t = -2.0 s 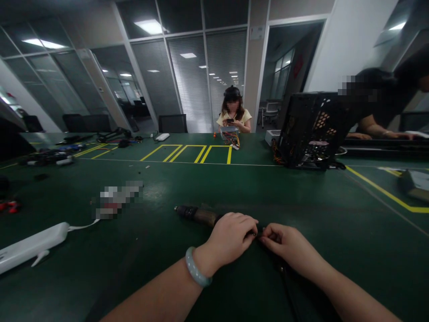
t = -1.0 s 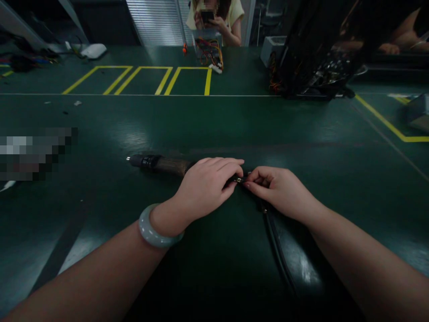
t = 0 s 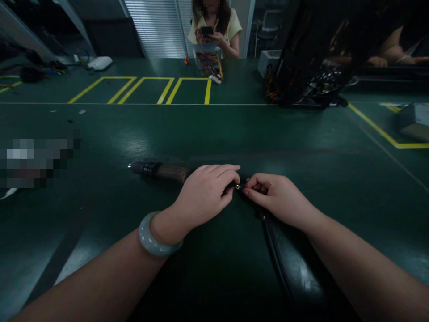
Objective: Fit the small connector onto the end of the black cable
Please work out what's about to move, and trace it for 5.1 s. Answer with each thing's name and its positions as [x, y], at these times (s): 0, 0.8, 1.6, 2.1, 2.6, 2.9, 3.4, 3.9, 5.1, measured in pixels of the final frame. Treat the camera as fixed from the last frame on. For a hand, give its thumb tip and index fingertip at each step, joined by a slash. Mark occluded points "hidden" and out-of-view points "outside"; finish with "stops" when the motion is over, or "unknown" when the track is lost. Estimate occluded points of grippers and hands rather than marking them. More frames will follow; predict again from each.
left hand: [231, 189]/[238, 186] [235, 194]/[237, 188] [237, 197]/[237, 186] [236, 196]/[239, 186] [236, 193]/[239, 184] stops

